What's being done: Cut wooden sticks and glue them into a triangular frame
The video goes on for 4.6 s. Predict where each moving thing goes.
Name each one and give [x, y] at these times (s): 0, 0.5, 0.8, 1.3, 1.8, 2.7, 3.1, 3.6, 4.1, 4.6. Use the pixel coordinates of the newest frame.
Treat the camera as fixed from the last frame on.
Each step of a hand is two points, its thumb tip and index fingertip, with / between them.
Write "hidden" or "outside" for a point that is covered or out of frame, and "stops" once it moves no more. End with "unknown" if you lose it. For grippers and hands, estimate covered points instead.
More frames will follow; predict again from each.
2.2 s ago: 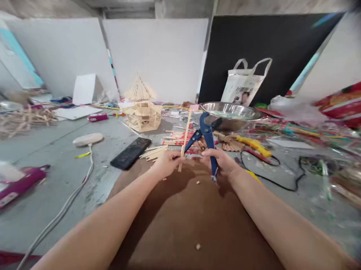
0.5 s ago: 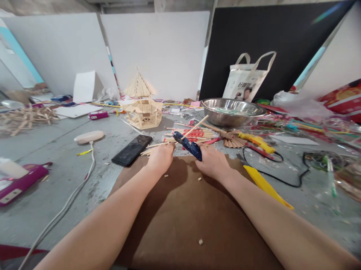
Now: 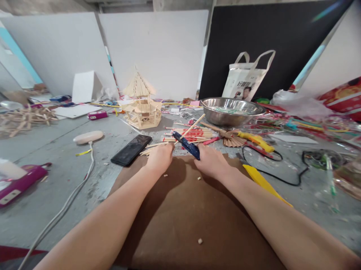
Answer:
pale wooden stick: [188, 130] [189, 130] [189, 128] [194, 126] [196, 128] [196, 130] [197, 130] [196, 129] [191, 128] [189, 129]
left hand: [170, 150]/[170, 151] [174, 146]/[176, 147] [173, 142]/[174, 144] [176, 141]/[174, 147] [180, 142]/[174, 151] [179, 144]/[175, 154] [179, 145]/[174, 154] [179, 145]/[171, 153] [178, 143]/[176, 149] [177, 144]/[175, 152]
right hand: [198, 158]/[197, 152] [198, 157]/[198, 152] [197, 156]/[197, 150] [199, 155]/[195, 141] [200, 156]/[195, 140] [200, 157]/[196, 141] [200, 157]/[195, 142] [200, 158]/[194, 144] [199, 157]/[195, 146] [197, 157]/[196, 153]

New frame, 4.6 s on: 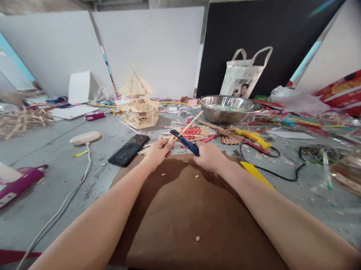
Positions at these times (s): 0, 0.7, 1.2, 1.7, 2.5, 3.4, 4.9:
blue pipe cutter: [186, 143] [193, 154] [194, 154] [195, 153] [196, 153] [191, 148] [195, 144]
pale wooden stick: [186, 127] [187, 141] [188, 141] [187, 140] [187, 139] [183, 141] [181, 152]
left hand: [174, 143]/[172, 150] [177, 151]/[174, 156] [177, 151]/[173, 156] [178, 149]/[173, 155] [177, 148]/[172, 152] [176, 146]/[169, 152] [185, 154]/[172, 162]
right hand: [195, 155]/[194, 151] [194, 164]/[197, 168] [195, 164]/[199, 168] [198, 165]/[198, 165] [198, 164]/[195, 162] [192, 146]/[194, 145] [189, 154]/[191, 157]

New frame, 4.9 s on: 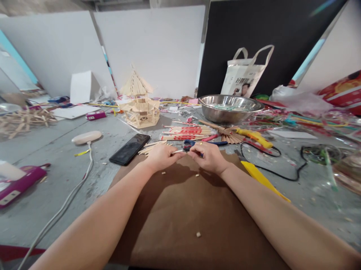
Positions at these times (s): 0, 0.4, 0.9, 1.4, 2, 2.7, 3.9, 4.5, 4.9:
pale wooden stick: [182, 151] [177, 148] [168, 147] [178, 149] [178, 136] [195, 151] [189, 144] [185, 149] [182, 152]
short pale wooden stick: hidden hidden hidden [177, 160] [177, 160] hidden [191, 144] [186, 149] [184, 152]
left hand: [185, 153]/[172, 161] [177, 150]/[172, 154] [165, 148]/[163, 152] [180, 150]/[175, 159] [172, 143]/[170, 150] [185, 156]/[183, 164] [191, 154]/[190, 159] [189, 150]/[190, 157] [187, 156]/[187, 160]
right hand: [190, 154]/[191, 156] [192, 150]/[190, 151] [191, 150]/[189, 150] [188, 155]/[185, 153] [185, 164]/[188, 161] [189, 159]/[185, 161] [194, 141]/[192, 140] [187, 146]/[186, 147] [186, 150]/[183, 149]

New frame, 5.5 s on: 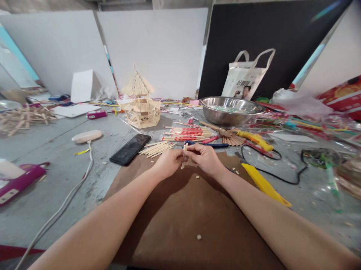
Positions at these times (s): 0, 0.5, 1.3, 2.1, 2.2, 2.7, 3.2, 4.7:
blue pipe cutter: [196, 144] [196, 144] [196, 144] [196, 144] [196, 144] [196, 144] [196, 144] [205, 153]
left hand: [186, 158]/[184, 163] [185, 150]/[184, 153] [184, 151]/[184, 156] [186, 157]/[186, 162] [187, 157]/[186, 163] [188, 158]/[188, 162] [187, 159]/[187, 163] [181, 152]/[179, 160]
right hand: [185, 153]/[183, 153] [191, 153]/[182, 149] [186, 162]/[181, 161] [187, 151]/[187, 150] [187, 152]/[186, 150] [186, 152]/[185, 152] [186, 152]/[185, 153] [200, 147]/[206, 148]

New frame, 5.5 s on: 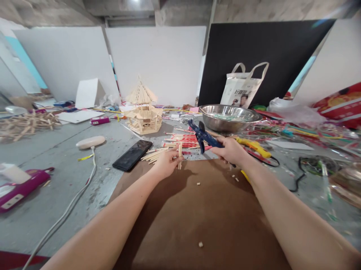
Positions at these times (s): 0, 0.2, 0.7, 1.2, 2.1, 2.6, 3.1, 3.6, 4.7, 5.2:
blue pipe cutter: [202, 135] [202, 132] [205, 131] [206, 133] [187, 150] [187, 151] [188, 151] [188, 152] [194, 150] [193, 158]
pale wooden stick: [179, 156] [180, 157] [185, 164] [187, 162] [171, 148] stops
short pale wooden stick: [181, 156] [182, 157] [187, 164] [189, 162] hidden hidden hidden hidden [174, 149] [172, 150]
left hand: [183, 158]/[182, 165] [184, 159]/[182, 166] [188, 167]/[186, 174] [188, 166]/[186, 173] [168, 156]/[170, 156] [168, 158]/[170, 157] [169, 158]/[170, 158] [169, 159]/[170, 160] [171, 154]/[169, 159] [174, 151]/[173, 157]
right hand: [211, 149]/[210, 147] [211, 148]/[209, 148] [207, 151]/[202, 145] [201, 147]/[197, 149] [195, 163]/[194, 150] [199, 164]/[195, 151] [197, 162]/[197, 155] [197, 163]/[199, 158] [199, 157]/[207, 152] [194, 162]/[199, 151]

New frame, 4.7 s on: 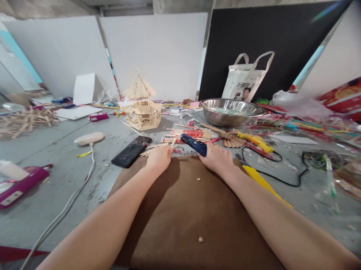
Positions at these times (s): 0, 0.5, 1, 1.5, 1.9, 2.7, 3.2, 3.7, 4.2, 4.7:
blue pipe cutter: [194, 145] [193, 153] [197, 157] stops
pale wooden stick: [172, 145] [171, 145] [181, 154] [181, 153] [180, 153] [181, 152] [185, 157] stops
short pale wooden stick: [174, 145] [172, 145] [183, 154] [183, 153] [182, 153] [182, 152] [187, 157] stops
short pale wooden stick: hidden hidden hidden hidden [191, 137] [183, 152] [189, 157] stops
left hand: [171, 150]/[169, 155] [174, 146]/[173, 153] [186, 155]/[185, 160] [185, 155]/[184, 160] [185, 154]/[185, 160] [184, 156]/[180, 163] [188, 161]/[184, 167] stops
right hand: [200, 152]/[207, 148] [195, 157]/[199, 146] [199, 147]/[198, 147] [191, 148]/[197, 146] [195, 140]/[188, 143] [189, 155]/[183, 159] [189, 153]/[185, 151] [189, 155]/[185, 153] [187, 157]/[185, 158] [186, 157]/[185, 160]

